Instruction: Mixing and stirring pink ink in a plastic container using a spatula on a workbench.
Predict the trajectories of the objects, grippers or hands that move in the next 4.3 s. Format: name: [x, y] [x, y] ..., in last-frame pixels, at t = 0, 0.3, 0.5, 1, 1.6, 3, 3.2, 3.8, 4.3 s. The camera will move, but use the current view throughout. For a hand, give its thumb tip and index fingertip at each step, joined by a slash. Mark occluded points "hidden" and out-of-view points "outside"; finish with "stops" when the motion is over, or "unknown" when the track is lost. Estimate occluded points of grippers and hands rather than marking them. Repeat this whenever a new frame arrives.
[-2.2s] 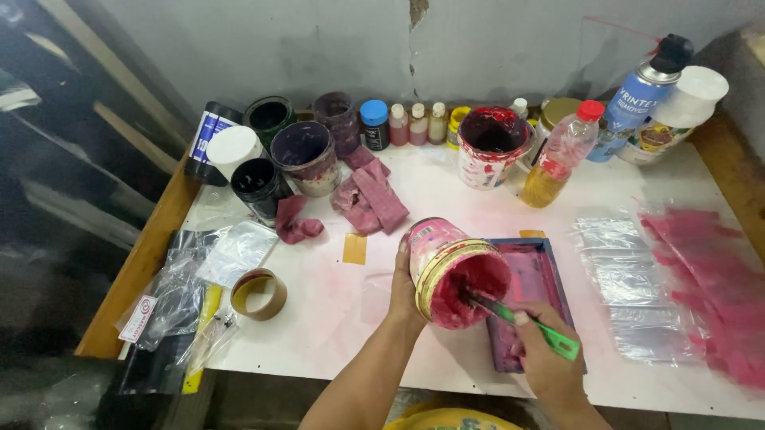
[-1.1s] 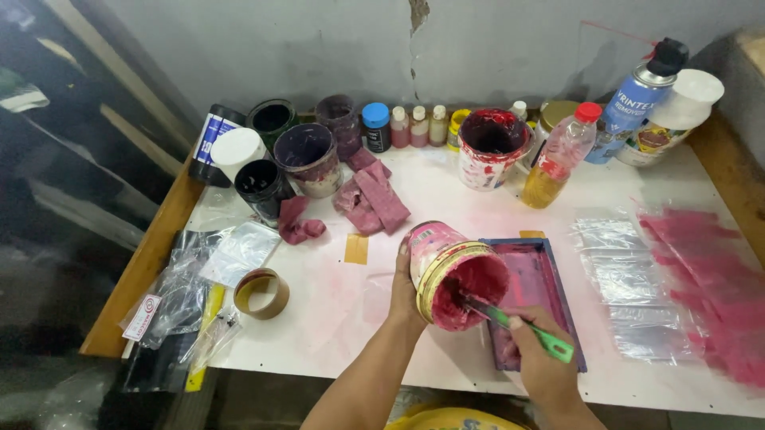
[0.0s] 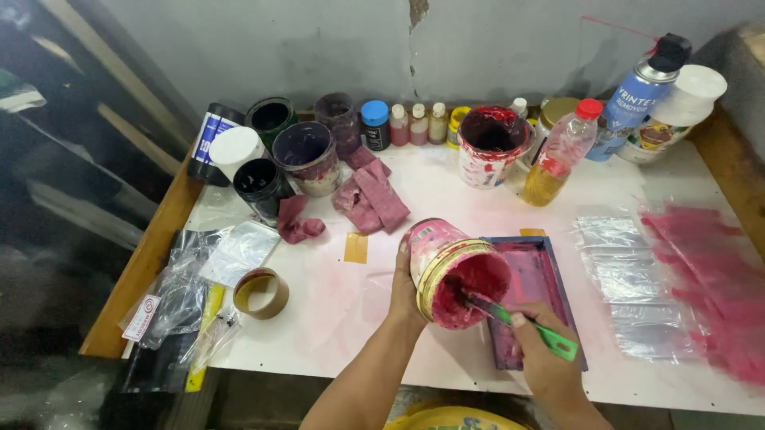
green-handled spatula: [507, 317] [513, 313] [512, 310] [516, 303] [511, 311] [509, 314] [513, 307] stops
right hand: [516, 320]/[504, 313] [528, 312]/[517, 312] [521, 314]/[512, 311] [527, 311]/[519, 303] [521, 315]/[513, 310] [518, 318]/[509, 316] [521, 315]/[513, 307] stops

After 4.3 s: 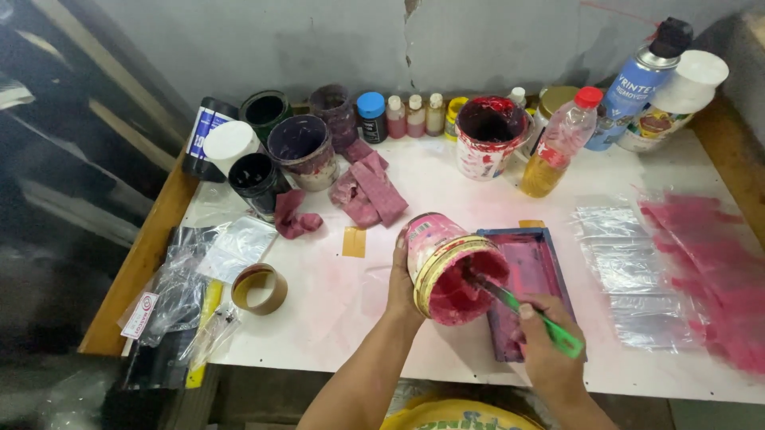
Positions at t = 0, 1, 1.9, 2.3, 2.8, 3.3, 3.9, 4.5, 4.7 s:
right hand: [525, 309]/[516, 301] [525, 317]/[516, 311] [525, 309]/[519, 301] [515, 314]/[507, 317] [520, 310]/[513, 310] [525, 308]/[519, 301] [520, 314]/[515, 318] [519, 319]/[509, 312] [522, 312]/[515, 310]

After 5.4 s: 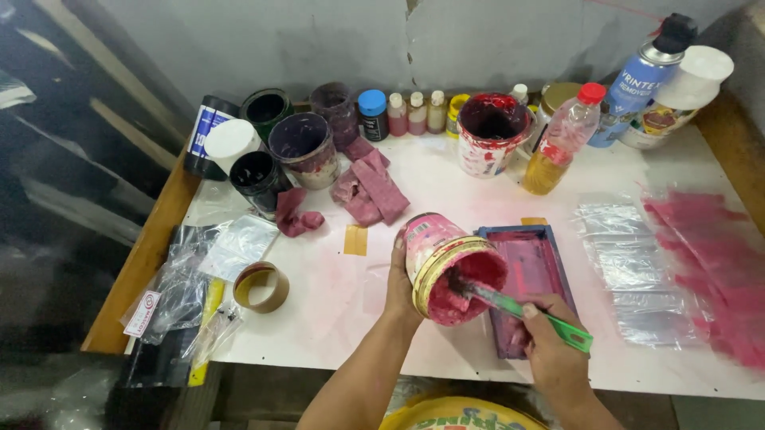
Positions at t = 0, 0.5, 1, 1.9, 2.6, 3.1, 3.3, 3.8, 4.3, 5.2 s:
pink ink container: [454, 269] [453, 270] [457, 267] [450, 265] [450, 268] [455, 269] [452, 266] [455, 265] [448, 259] [458, 244]
green-handled spatula: [514, 307] [488, 319] [504, 313] [487, 311] [475, 327] [481, 317] [493, 315] [506, 311] [513, 314] [570, 288]
left hand: [401, 232]/[437, 232] [399, 235]/[438, 233] [403, 229]/[436, 227] [398, 233]/[432, 233] [398, 236]/[432, 237] [405, 234]/[437, 235] [399, 230]/[434, 230] [403, 228]/[435, 226] [393, 226]/[428, 223] [401, 223]/[441, 211]
right hand: [528, 309]/[517, 308] [491, 329]/[481, 316] [514, 319]/[506, 311] [486, 328]/[480, 314] [480, 345]/[469, 334] [481, 333]/[468, 318] [499, 334]/[492, 321] [514, 319]/[506, 309] [522, 333]/[517, 321] [626, 307]/[614, 301]

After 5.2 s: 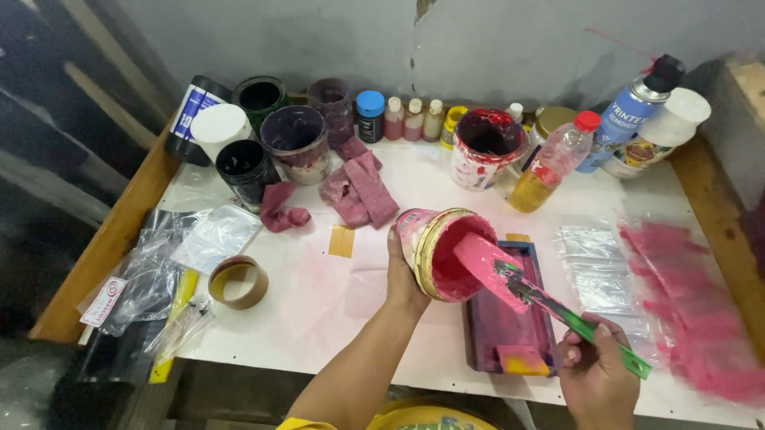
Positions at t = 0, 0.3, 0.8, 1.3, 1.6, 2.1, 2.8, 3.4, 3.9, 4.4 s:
pink ink container: [446, 253] [463, 255] [467, 253] [439, 249] [437, 252] [439, 256] stops
green-handled spatula: [547, 305] [564, 313] [570, 309] [597, 316] [572, 314] [554, 318] [550, 320] [548, 316] stops
left hand: [392, 227]/[431, 219] [409, 226]/[445, 216] [414, 225]/[442, 221] [388, 226]/[415, 217] [382, 229]/[397, 219] [382, 230]/[408, 223] [383, 231]/[412, 224] [381, 234]/[403, 227] stops
right hand: [599, 327]/[588, 320] [607, 331]/[595, 324] [623, 333]/[610, 326] [640, 339]/[629, 331] [599, 330]/[593, 319] [570, 337]/[563, 327] [558, 341]/[553, 324] [557, 332]/[553, 320] [549, 326]/[545, 311] [555, 327]/[549, 315]

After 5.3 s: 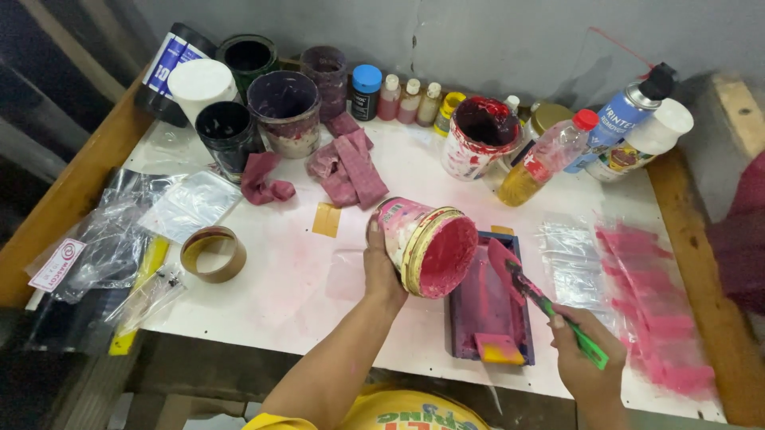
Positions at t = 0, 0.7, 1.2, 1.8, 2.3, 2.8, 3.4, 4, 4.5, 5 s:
pink ink container: [427, 246] [452, 258] [448, 256] [433, 242] [426, 241] stops
green-handled spatula: [544, 303] [537, 330] [533, 311] [590, 306] [560, 305] [533, 304] [526, 299] [531, 298] [536, 307] [596, 310]
left hand: [374, 217]/[393, 211] [400, 218]/[428, 216] [397, 219]/[420, 213] [384, 213]/[405, 207] [372, 214]/[386, 204] [367, 214]/[385, 205] [369, 217]/[384, 207] [368, 214]/[398, 210] [368, 217]/[386, 208] [370, 219]/[397, 213]
right hand: [558, 320]/[554, 309] [562, 348]/[552, 337] [565, 321]/[553, 317] [636, 332]/[625, 325] [588, 315]/[578, 310] [543, 321]/[541, 311] [531, 319]/[530, 306] [537, 317]/[536, 303] [545, 323]/[544, 312] [642, 341]/[632, 334]

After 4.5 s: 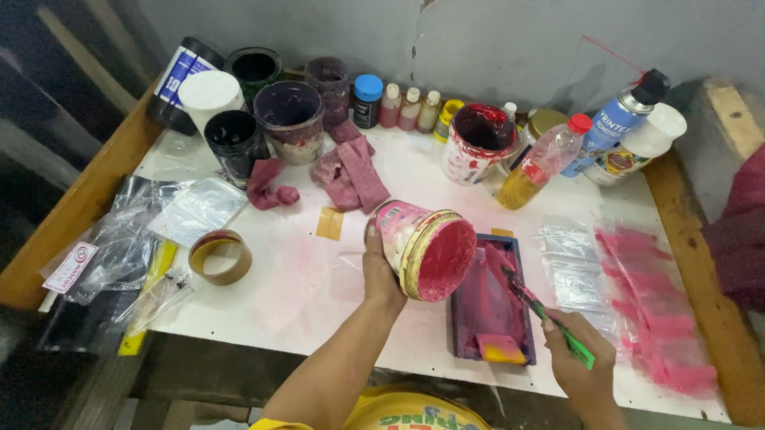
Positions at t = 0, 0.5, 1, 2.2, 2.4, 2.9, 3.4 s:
pink ink container: [426, 250] [427, 247] [441, 257] [419, 224] [416, 200] [421, 165] [414, 153]
green-handled spatula: [537, 308] [597, 313] [501, 295] [458, 127] stops
left hand: [372, 221]/[389, 213] [374, 223]/[399, 218] [384, 227]/[421, 218] [365, 215]/[371, 221] [374, 203]/[381, 208] [388, 180]/[391, 186] [383, 175]/[390, 170]
right hand: [547, 325]/[545, 314] [644, 343]/[633, 337] [505, 296]/[503, 290] [432, 265]/[422, 252] [427, 240]/[440, 207] [426, 190]/[440, 171] [425, 184]/[427, 161]

